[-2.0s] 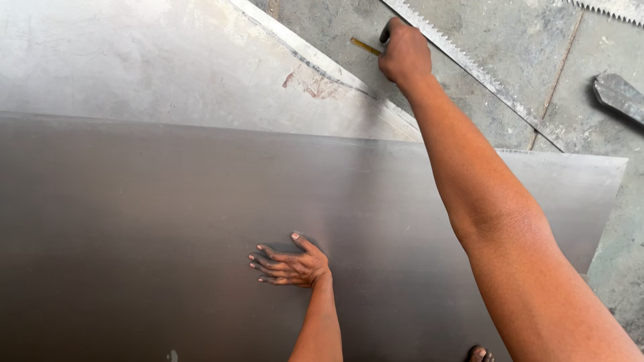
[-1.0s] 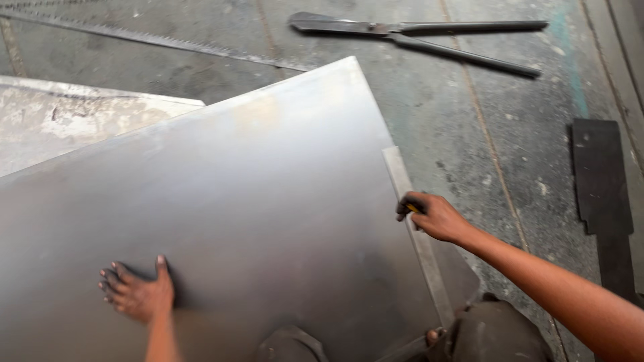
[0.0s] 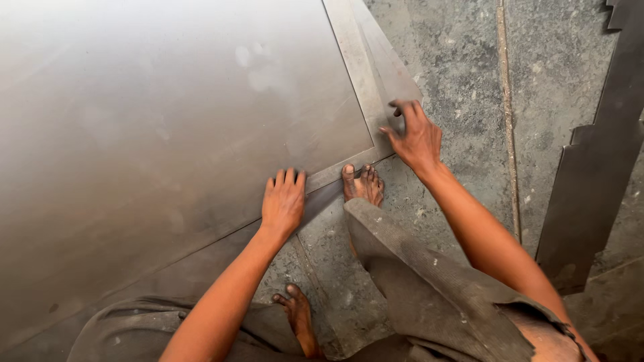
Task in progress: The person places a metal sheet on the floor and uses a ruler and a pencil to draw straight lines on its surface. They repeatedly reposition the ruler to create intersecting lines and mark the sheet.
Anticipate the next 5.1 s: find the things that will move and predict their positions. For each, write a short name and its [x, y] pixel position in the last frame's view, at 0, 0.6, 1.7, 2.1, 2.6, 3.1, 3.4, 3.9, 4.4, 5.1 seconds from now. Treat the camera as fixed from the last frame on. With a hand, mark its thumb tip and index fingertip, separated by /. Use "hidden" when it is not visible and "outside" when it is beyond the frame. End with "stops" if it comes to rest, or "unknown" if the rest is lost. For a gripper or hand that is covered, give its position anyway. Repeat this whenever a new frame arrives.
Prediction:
L-shaped steel square ruler: [347, 45] [342, 30] [353, 41] [339, 19] [337, 1] [339, 45] [339, 45] [337, 18] [350, 43] outside
left hand: [305, 199]/[302, 174] [296, 199]/[295, 176] [290, 198]/[291, 179] [286, 202]/[287, 182] [293, 203]/[291, 179] outside/[459, 347] outside [294, 184]/[293, 167] [285, 206]/[284, 182] [287, 199]/[285, 180]
right hand: [381, 135]/[390, 113] [389, 153]/[368, 142] [383, 152]/[368, 139] [380, 151]/[365, 140] [376, 153]/[362, 140] [501, 270]/[504, 263] [535, 313]/[538, 309] [441, 176]/[432, 159] [382, 154]/[362, 141] [380, 152]/[362, 139]

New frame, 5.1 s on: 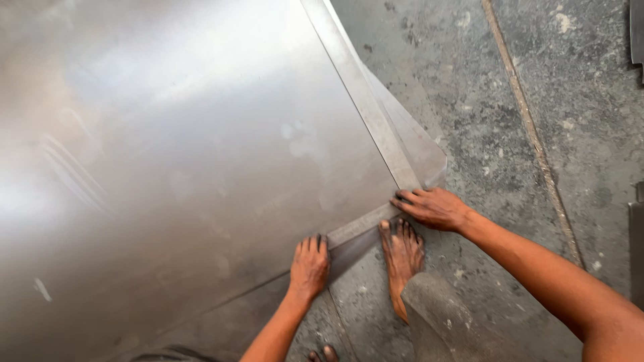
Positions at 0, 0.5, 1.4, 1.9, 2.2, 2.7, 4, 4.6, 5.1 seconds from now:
L-shaped steel square ruler: [354, 85] [364, 104] [372, 115] [373, 125] [370, 117] [367, 109] [364, 109] [360, 106] [367, 113]
right hand: [414, 210]/[394, 197] [416, 213]/[396, 198] [429, 186]/[417, 171] [424, 217]/[396, 198] [420, 216]/[397, 196] [416, 213]/[397, 197] [410, 218]/[393, 203] [412, 214]/[396, 201] [414, 211]/[398, 201]

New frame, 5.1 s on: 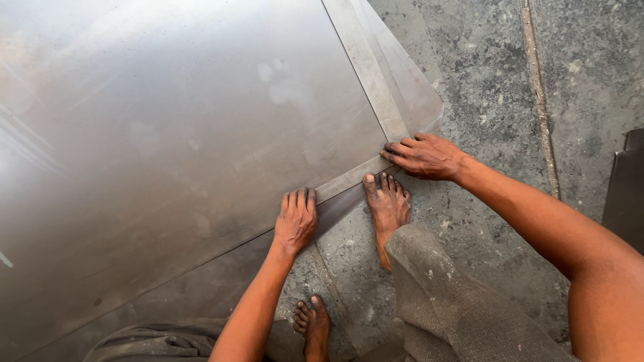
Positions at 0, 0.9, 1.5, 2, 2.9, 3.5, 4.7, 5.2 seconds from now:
yellow pencil-like scriber: hidden [436, 129] outside outside outside outside outside hidden
L-shaped steel square ruler: [359, 50] [345, 41] [345, 48] [340, 52] [348, 55] [344, 50] [283, 33] [280, 41]
left hand: [309, 206]/[309, 188] [308, 212]/[308, 193] [348, 57]/outside [348, 68]/[324, 1] [339, 50]/[330, 2] [339, 57]/[328, 0] outside outside
right hand: [403, 163]/[386, 152] [432, 129]/[429, 114] outside outside outside outside outside unknown

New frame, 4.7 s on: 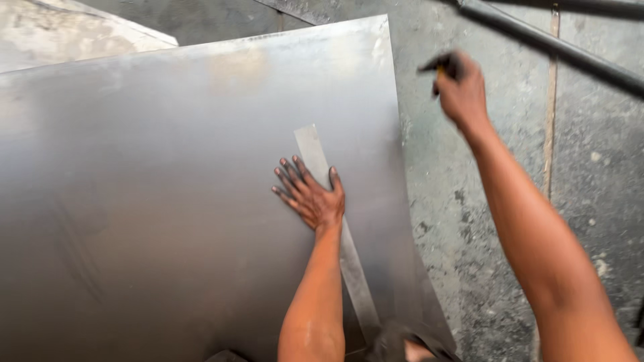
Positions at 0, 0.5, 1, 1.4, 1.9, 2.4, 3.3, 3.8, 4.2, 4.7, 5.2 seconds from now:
yellow pencil-like scriber: [441, 72] hidden hidden hidden hidden hidden hidden hidden hidden hidden outside
long toothed saw blade: hidden hidden outside [354, 175] [380, 239] [373, 241] [387, 254] [387, 243] [386, 249] [388, 250] [391, 246]
left hand: [334, 170]/[291, 158] [331, 186]/[295, 173] [329, 184]/[293, 168] [321, 169]/[291, 154] [392, 193]/[369, 156] [385, 197]/[356, 166] [394, 213]/[376, 183] [394, 211]/[379, 178] [394, 211]/[382, 182] [394, 214]/[379, 188] [395, 220]/[384, 187]

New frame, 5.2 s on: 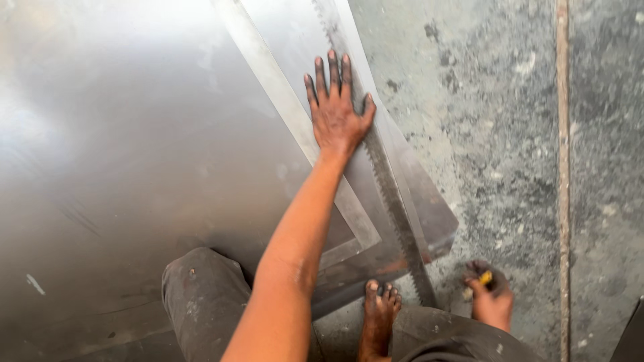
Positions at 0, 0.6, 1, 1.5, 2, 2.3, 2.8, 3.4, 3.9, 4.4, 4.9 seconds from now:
yellow pencil-like scriber: [481, 282] outside [388, 57] [411, 162] [455, 193] [438, 242] hidden hidden [447, 100] [316, 47] [298, 37]
L-shaped steel square ruler: [294, 116] [294, 116] [294, 116] [294, 116] [294, 116] [311, 102] [309, 141] [388, 222] [236, 153] [221, 77] [229, 80]
long toothed saw blade: [366, 126] [359, 98] [358, 86] [359, 94] [386, 112] [394, 102] [508, 103] stops
left hand: [367, 96]/[342, 55] [369, 101]/[348, 61] [367, 105]/[351, 66] [367, 97]/[349, 59] [350, 129]/[340, 104] [305, 249]/[297, 239] [353, 305]/[341, 286] [274, 188]/[257, 162] [154, 228]/[124, 213] [130, 136]/[104, 114] [136, 133]/[123, 110]
right hand: [467, 275]/[479, 261] outside unknown

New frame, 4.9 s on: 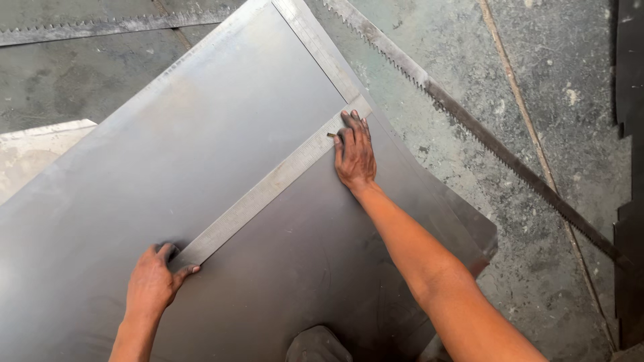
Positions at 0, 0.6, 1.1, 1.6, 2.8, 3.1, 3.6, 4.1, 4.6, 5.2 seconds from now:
yellow pencil-like scriber: [334, 136] [333, 133] [360, 186] [201, 270] [223, 270] [191, 301] [187, 307] [188, 308] [156, 341] outside
L-shaped steel square ruler: [270, 185] [267, 185] [288, 153] [272, 186] [130, 311] [92, 346] [105, 339] [109, 341] [145, 309] [89, 346]
left hand: [199, 266]/[174, 250] [191, 268]/[166, 246] [195, 252]/[173, 235] [196, 239]/[188, 235] outside outside outside outside outside outside
right hand: [336, 135]/[338, 131] [337, 133]/[338, 128] [350, 182]/[351, 176] [210, 270]/[201, 260] [223, 270]/[221, 250] [192, 303]/[198, 292] [188, 307]/[194, 306] [191, 309]/[195, 311] [159, 349]/[156, 346] outside

